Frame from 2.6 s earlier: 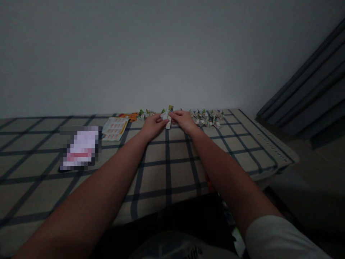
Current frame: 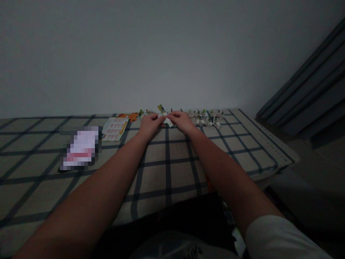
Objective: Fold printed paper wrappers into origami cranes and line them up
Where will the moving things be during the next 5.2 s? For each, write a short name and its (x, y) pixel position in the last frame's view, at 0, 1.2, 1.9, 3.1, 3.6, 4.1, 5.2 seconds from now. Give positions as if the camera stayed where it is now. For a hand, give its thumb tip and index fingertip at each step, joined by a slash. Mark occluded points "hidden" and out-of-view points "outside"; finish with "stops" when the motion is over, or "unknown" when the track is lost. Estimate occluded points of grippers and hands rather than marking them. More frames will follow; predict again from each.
small white and green printed paper: (165, 117) (160, 116) (157, 117) (165, 114) (165, 115) (165, 112) (165, 116)
left hand: (165, 117)/(161, 124) (159, 110)/(156, 118) (153, 105)/(151, 113) (166, 114)/(163, 113) (166, 114)/(164, 111) (170, 119)/(166, 111) (163, 111)/(163, 114)

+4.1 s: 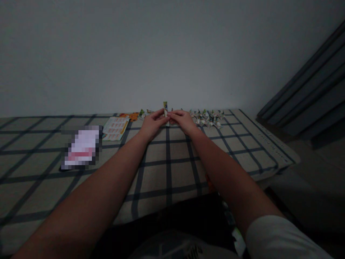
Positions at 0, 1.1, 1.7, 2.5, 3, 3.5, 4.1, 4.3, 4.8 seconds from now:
left hand: (171, 119)/(167, 111) (164, 111)/(164, 114) (166, 113)/(164, 112) (167, 113)/(166, 119) (170, 117)/(168, 119) (167, 114)/(164, 118) (166, 114)/(165, 117) (166, 114)/(164, 114) (167, 113)/(165, 117)

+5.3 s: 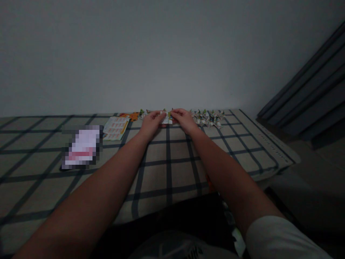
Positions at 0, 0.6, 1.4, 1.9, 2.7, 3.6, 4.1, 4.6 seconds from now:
left hand: (167, 114)/(166, 115) (168, 118)/(165, 119) (165, 113)/(164, 116) (165, 112)/(164, 113) (166, 115)/(165, 114) (163, 115)/(164, 110) stops

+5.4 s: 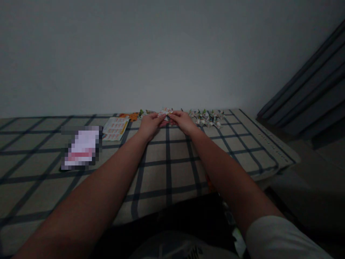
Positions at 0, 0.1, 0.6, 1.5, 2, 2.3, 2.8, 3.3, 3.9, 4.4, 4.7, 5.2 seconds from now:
left hand: (168, 115)/(166, 117) (168, 115)/(166, 116) (169, 115)/(167, 118) (167, 114)/(165, 117) (166, 113)/(165, 118) (165, 113)/(164, 119) (165, 115)/(162, 122) (166, 115)/(164, 119) (165, 114)/(164, 119) (162, 109)/(163, 116) (165, 112)/(165, 112) (164, 116)/(164, 112)
right hand: (167, 115)/(168, 117) (167, 115)/(168, 117) (166, 114)/(169, 118) (165, 115)/(168, 119) (167, 112)/(169, 117) (164, 116)/(168, 121) (163, 119)/(167, 123) (166, 114)/(170, 118) (170, 109)/(172, 117) (171, 109)/(171, 112) (171, 115)/(171, 113) (167, 120)/(166, 117)

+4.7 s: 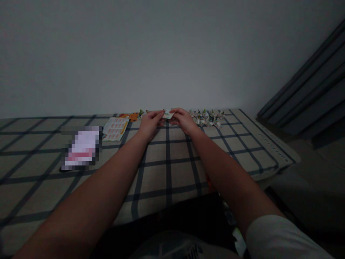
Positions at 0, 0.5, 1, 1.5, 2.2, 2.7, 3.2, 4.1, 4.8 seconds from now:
left hand: (165, 112)/(165, 112) (164, 116)/(164, 112) (162, 114)/(161, 109) (161, 112)/(160, 106) (165, 117)/(163, 110) (169, 117)/(166, 114) (167, 117)/(165, 118) (164, 113)/(162, 115) (166, 115)/(165, 114)
right hand: (171, 115)/(171, 113) (167, 120)/(166, 117) (166, 123)/(164, 121) (167, 119)/(165, 118) (166, 115)/(167, 117) (167, 115)/(168, 118) (167, 116)/(170, 114) (165, 116)/(167, 118) (165, 116)/(168, 119)

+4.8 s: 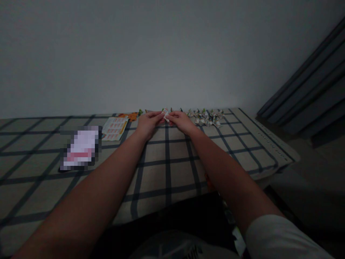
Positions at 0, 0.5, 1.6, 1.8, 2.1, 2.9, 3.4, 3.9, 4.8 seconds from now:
left hand: (166, 114)/(164, 114) (164, 112)/(162, 113) (171, 119)/(167, 118) (171, 119)/(167, 119) (167, 115)/(164, 115) (164, 112)/(161, 113) (164, 113)/(160, 116) (165, 114)/(162, 114) (168, 118)/(166, 114)
right hand: (165, 116)/(167, 119) (163, 117)/(167, 123) (169, 108)/(173, 116) (170, 108)/(173, 116) (164, 113)/(167, 118) (163, 118)/(164, 118) (162, 122)/(163, 122) (165, 115)/(164, 117) (165, 116)/(164, 115)

